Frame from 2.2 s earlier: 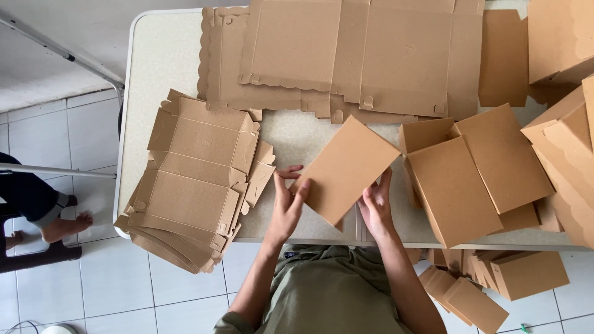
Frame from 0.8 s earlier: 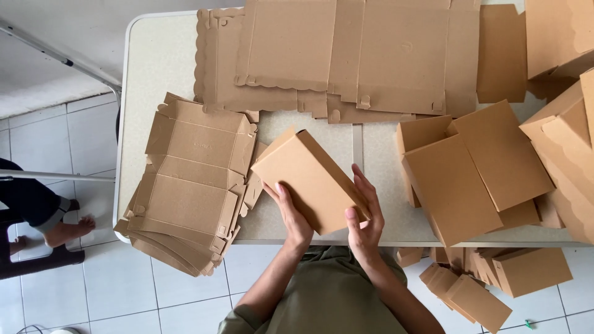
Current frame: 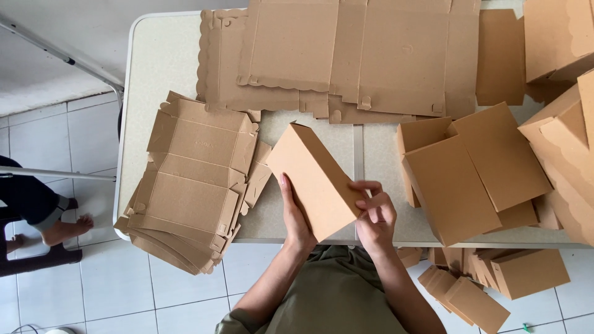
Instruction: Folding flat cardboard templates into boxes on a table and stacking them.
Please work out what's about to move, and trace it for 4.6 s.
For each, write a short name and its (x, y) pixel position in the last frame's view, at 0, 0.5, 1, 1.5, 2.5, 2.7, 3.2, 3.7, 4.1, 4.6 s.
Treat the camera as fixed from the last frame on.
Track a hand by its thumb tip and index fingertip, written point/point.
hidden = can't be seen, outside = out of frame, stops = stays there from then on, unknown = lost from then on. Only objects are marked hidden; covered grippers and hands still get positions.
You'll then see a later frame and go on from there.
small brown cardboard box with hinged lid: (314, 182) (325, 174) (320, 189) (334, 198) (305, 176) (319, 172) (341, 119) (307, 109) (328, 107) (329, 107)
left hand: (283, 163)/(302, 159) (315, 212)/(261, 168) (342, 225)/(267, 162) (362, 248)/(300, 165) (233, 182)/(253, 157) (239, 181)/(264, 158) (278, 181)/(265, 174) (353, 144)/(346, 136) (348, 142)/(351, 119) (342, 141)/(341, 122)
right hand: (361, 209)/(362, 206) (359, 194)/(343, 181) (360, 206)/(360, 163) (334, 243)/(339, 176) (393, 209)/(380, 180) (354, 206)/(355, 176) (385, 141)/(387, 124) (357, 123)/(346, 107) (359, 123)/(366, 100) (355, 123)/(356, 107)

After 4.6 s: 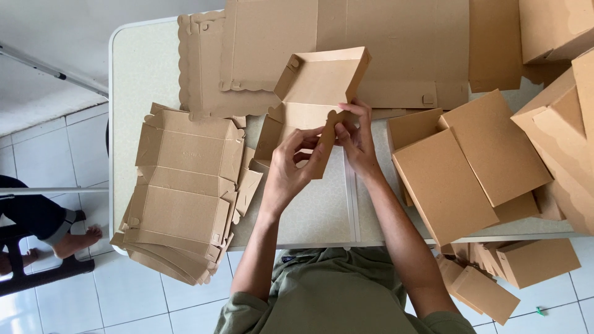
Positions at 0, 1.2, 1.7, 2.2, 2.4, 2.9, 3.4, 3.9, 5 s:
left hand: (324, 147)/(323, 126) (323, 153)/(324, 136) (322, 151)/(323, 136) (323, 145)/(322, 131) (325, 142)/(323, 130) (324, 145)/(323, 134) (328, 143)/(325, 133) (317, 137)/(317, 129) (326, 134)/(326, 125)
right hand: (339, 125)/(340, 107) (325, 146)/(337, 105) (323, 144)/(337, 107) (340, 122)/(358, 102) (341, 124)/(360, 110) (328, 136)/(357, 96) (340, 125)/(348, 112) (338, 134)/(327, 131) (339, 132)/(332, 134)

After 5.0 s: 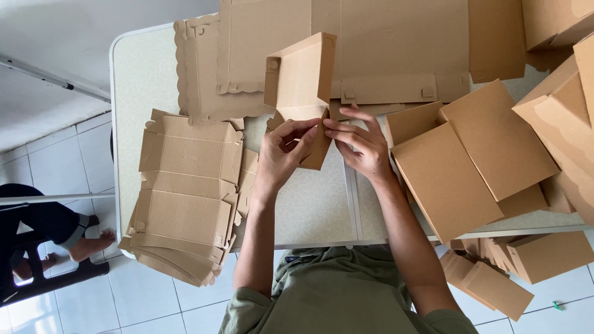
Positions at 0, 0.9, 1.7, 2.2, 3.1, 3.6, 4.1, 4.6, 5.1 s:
small brown cardboard box with hinged lid: (301, 102) (293, 109) (320, 167) (305, 161) (285, 144) (280, 149) (282, 147) (279, 137) (290, 136)
left hand: (318, 132)/(319, 123) (325, 138)/(323, 126) (312, 132)/(315, 130) (266, 131)/(257, 143) (328, 135)/(320, 143) (311, 121)/(310, 126) (307, 101)/(308, 111) (319, 107)/(315, 105) (321, 120)/(318, 116)
right hand: (332, 129)/(324, 131) (327, 137)/(336, 113) (353, 129)/(311, 121) (372, 133)/(343, 130) (309, 158)/(315, 107) (302, 162)/(302, 114) (309, 150)/(305, 131) (317, 135)/(323, 133) (336, 122)/(332, 134)

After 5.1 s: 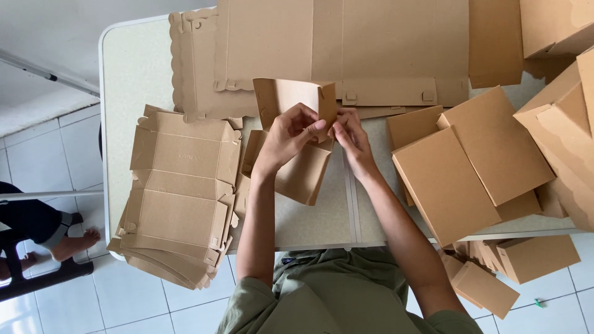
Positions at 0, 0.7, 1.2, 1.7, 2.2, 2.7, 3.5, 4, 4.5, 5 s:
left hand: (324, 124)/(321, 120) (317, 129)/(317, 130) (319, 134)/(321, 132) (320, 133)/(321, 131) (321, 136)/(323, 133) (315, 128)/(314, 123) (319, 140)/(314, 134) (329, 148)/(329, 135) (327, 142)/(326, 129) (333, 143)/(333, 132)
right hand: (339, 126)/(334, 137) (337, 126)/(345, 123) (332, 136)/(346, 122) (327, 138)/(343, 122) (334, 135)/(344, 121) (337, 134)/(337, 126) (331, 132)/(338, 135) (331, 136)/(340, 134) (334, 129)/(339, 114) (336, 135)/(337, 113)

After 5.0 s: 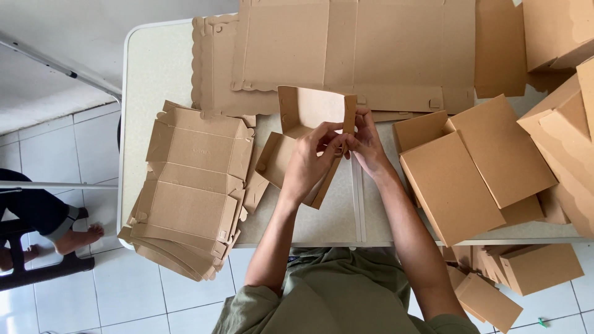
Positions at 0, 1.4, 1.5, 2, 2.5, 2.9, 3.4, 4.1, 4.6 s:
small brown cardboard box with hinged lid: (307, 144) (339, 164) (332, 172) (333, 172) (331, 178) (325, 187) (330, 200) (321, 194) (318, 197)
left hand: (345, 139)/(346, 128) (270, 220)/(271, 157) (297, 210)/(283, 164) (286, 201)/(276, 181) (286, 199)/(273, 188) (292, 203)/(271, 162) (288, 191)/(284, 167) (288, 215)/(291, 193) (279, 218)/(291, 196)
right hand: (347, 134)/(349, 113) (378, 191)/(377, 169) (380, 193)/(377, 167) (392, 197)/(398, 177) (379, 190)/(377, 173) (376, 190)/(380, 177) (375, 185)/(379, 167) (354, 204)/(367, 177) (348, 215)/(353, 196)

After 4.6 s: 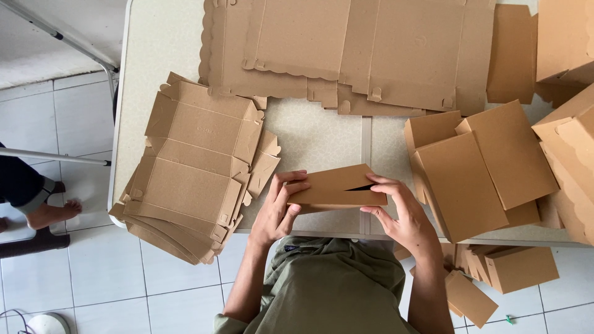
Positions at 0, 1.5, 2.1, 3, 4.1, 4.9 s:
small brown cardboard box with hinged lid: (336, 187) (354, 186) (420, 178) (494, 179) stops
flat die-cut cardboard box template: (194, 155) (194, 155) (194, 155) (193, 155) (226, 164) (340, 196)
left hand: (298, 206)/(309, 185) (301, 193)/(298, 168) (315, 186)/(324, 157) (235, 172)/(232, 162) (256, 201)/(237, 183) (256, 203)/(237, 172)
right hand: (364, 208)/(372, 189) (402, 195)/(407, 177) (408, 231)/(404, 233) (481, 222)/(446, 218) (279, 203)/(283, 172) (373, 228)/(375, 206)

